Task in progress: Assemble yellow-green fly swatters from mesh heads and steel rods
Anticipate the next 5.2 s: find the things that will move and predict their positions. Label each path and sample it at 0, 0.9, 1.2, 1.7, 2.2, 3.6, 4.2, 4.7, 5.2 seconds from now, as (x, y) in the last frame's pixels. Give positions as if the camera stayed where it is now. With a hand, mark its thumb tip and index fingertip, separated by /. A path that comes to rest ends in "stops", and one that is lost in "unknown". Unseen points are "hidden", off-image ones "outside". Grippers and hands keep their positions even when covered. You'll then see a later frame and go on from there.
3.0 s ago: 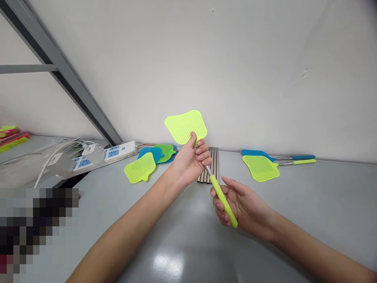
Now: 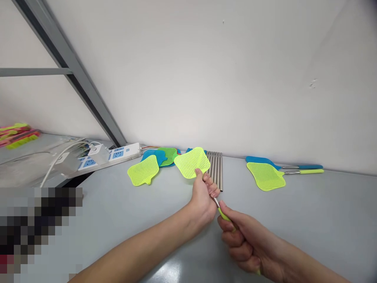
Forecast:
yellow-green mesh swatter head: (193, 163) (194, 137) (192, 140) (199, 149) (179, 137) (192, 138) (192, 145) (185, 141) (194, 142)
steel rod with yellow-green grip: (223, 214) (225, 207) (225, 197) (229, 208) (220, 193) (223, 201) (225, 200) (218, 196) (224, 196)
left hand: (197, 167)/(206, 181) (210, 150)/(207, 167) (222, 165)/(209, 172) (225, 170)/(211, 177) (220, 160)/(204, 170) (227, 159)/(210, 170) (220, 160)/(208, 172) (215, 158)/(203, 168) (219, 156)/(207, 169)
right hand: (223, 206)/(231, 230) (225, 197)/(225, 216) (223, 195)/(225, 212) (230, 201)/(242, 223) (223, 196)/(221, 207) (226, 199)/(232, 221) (228, 199)/(234, 218) (223, 198)/(221, 212) (232, 203)/(236, 218)

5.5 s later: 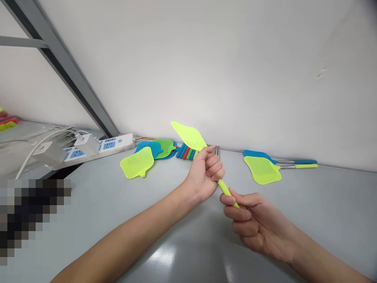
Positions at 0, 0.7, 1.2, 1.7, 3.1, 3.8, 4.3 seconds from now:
yellow-green mesh swatter head: (190, 136) (193, 131) (194, 136) (201, 139) (183, 129) (186, 154) (191, 179)
steel rod with yellow-green grip: (223, 186) (224, 191) (223, 194) (226, 199) (230, 181) (258, 174) (268, 185)
left hand: (215, 148)/(205, 162) (199, 135)/(209, 158) (200, 143)/(210, 162) (203, 146)/(209, 166) (193, 134)/(208, 149) (217, 153)/(224, 167) (228, 172)/(240, 198)
right hand: (231, 193)/(235, 204) (226, 194)/(223, 210) (224, 195)/(226, 215) (228, 200)/(234, 220) (221, 195)/(214, 191) (254, 169)/(235, 163) (242, 177)/(243, 182)

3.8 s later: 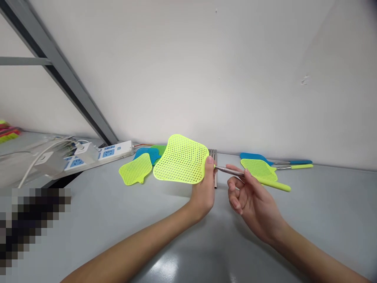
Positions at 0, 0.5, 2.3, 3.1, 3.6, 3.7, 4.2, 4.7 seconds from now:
yellow-green mesh swatter head: (182, 160) (187, 183) (196, 185) (192, 182) (193, 183) (193, 183) (170, 164) (195, 176)
steel rod with yellow-green grip: (250, 176) (260, 186) (252, 187) (256, 190) (254, 188) (254, 188) (266, 182) (264, 187)
left hand: (211, 158)/(219, 171) (223, 176)/(235, 201) (224, 179)/(222, 195) (220, 175)/(227, 198) (222, 177)/(217, 196) (221, 176)/(218, 195) (201, 167)/(200, 182) (216, 178)/(223, 196)
right hand: (246, 172)/(229, 167) (236, 180)/(237, 185) (227, 181)/(237, 188) (227, 180)/(233, 196) (226, 181)/(235, 194) (226, 181)/(235, 193) (243, 172)/(253, 184) (245, 171)/(245, 181)

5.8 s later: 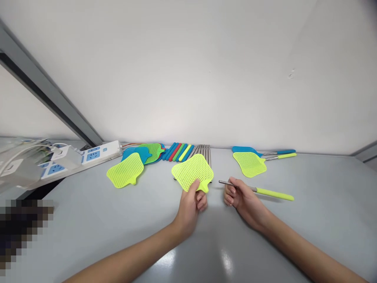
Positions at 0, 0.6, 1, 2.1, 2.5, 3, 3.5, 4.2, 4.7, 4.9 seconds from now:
yellow-green mesh swatter head: (193, 173) (195, 170) (192, 173) (195, 184) (194, 186) (197, 192) (194, 196) (190, 214) stops
steel rod with yellow-green grip: (257, 190) (257, 201) (257, 199) (257, 195) (256, 190) (255, 193) (253, 193) (255, 204) (260, 206) (261, 207)
left hand: (198, 182)/(196, 193) (208, 183)/(211, 182) (211, 187)/(215, 189) (201, 188)/(203, 196) (208, 190)/(205, 210) (215, 197)/(210, 218) unknown
right hand: (232, 178)/(236, 194) (229, 183)/(233, 200) (229, 182)/(228, 201) (236, 179)/(235, 204) (233, 181)/(237, 202) (232, 184)/(241, 204) (231, 185)/(238, 207) (222, 205)/(238, 224) (225, 201)/(239, 223) (226, 201)/(238, 222)

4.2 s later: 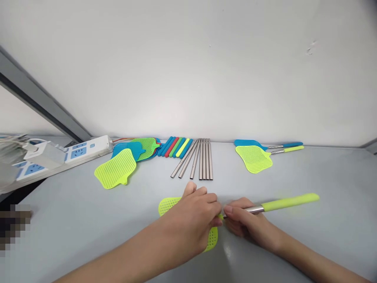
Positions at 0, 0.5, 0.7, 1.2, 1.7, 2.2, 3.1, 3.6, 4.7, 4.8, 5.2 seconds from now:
yellow-green mesh swatter head: (188, 220) (186, 218) (187, 217) (188, 219) (187, 210) (189, 229) (184, 248) (184, 246) (180, 207) (180, 206) (181, 199)
steel rod with yellow-green grip: (265, 207) (271, 209) (272, 211) (270, 207) (264, 207) (259, 201) (261, 199) (263, 197) (261, 199) (259, 196) (264, 199)
left hand: (212, 216)/(211, 229) (216, 214)/(218, 222) (216, 216)/(222, 223) (223, 220)/(227, 219) (228, 215)/(222, 216) (225, 211)/(222, 224) (228, 207)/(213, 222) (227, 206)/(213, 222) (219, 206)/(212, 217) (219, 204)/(212, 215) (222, 203)/(216, 208)
right hand: (225, 208)/(245, 230) (229, 203)/(245, 228) (230, 203)/(244, 227) (230, 200)/(243, 221) (233, 194)/(247, 218) (229, 195)/(247, 215) (233, 196)/(252, 213) (234, 194)/(253, 213) (230, 198)/(246, 212) (231, 196)/(247, 210) (228, 194)/(235, 218)

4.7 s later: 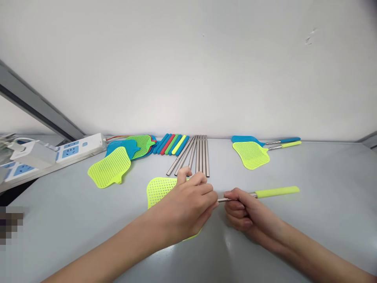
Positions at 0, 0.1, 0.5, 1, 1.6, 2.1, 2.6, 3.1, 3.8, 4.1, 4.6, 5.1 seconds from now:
yellow-green mesh swatter head: (174, 204) (174, 204) (176, 196) (194, 173) (196, 178) (201, 182) (197, 188) (195, 192) (198, 186) (197, 182) (198, 185) (199, 189)
steel rod with yellow-green grip: (257, 194) (255, 192) (260, 195) (278, 185) (282, 189) (303, 196) (302, 207) (285, 198) (278, 195) (272, 184) (276, 192) (277, 196)
left hand: (215, 203)/(208, 214) (215, 201)/(207, 212) (217, 200)/(211, 205) (194, 166)/(193, 158) (197, 179)/(188, 162) (199, 177)/(198, 163) (196, 187)/(189, 173) (196, 192)/(183, 182) (199, 186)/(190, 170) (197, 179)/(193, 167) (198, 182)/(193, 168) (200, 192)/(189, 175)
right hand: (226, 194)/(242, 208) (227, 192)/(243, 206) (224, 190)/(231, 214) (237, 173)/(240, 197) (236, 180)/(253, 210) (240, 181)/(252, 203) (238, 190)/(257, 218) (235, 186)/(257, 221) (231, 184)/(245, 216) (237, 174)/(244, 193) (234, 181)/(238, 204) (234, 186)/(236, 210)

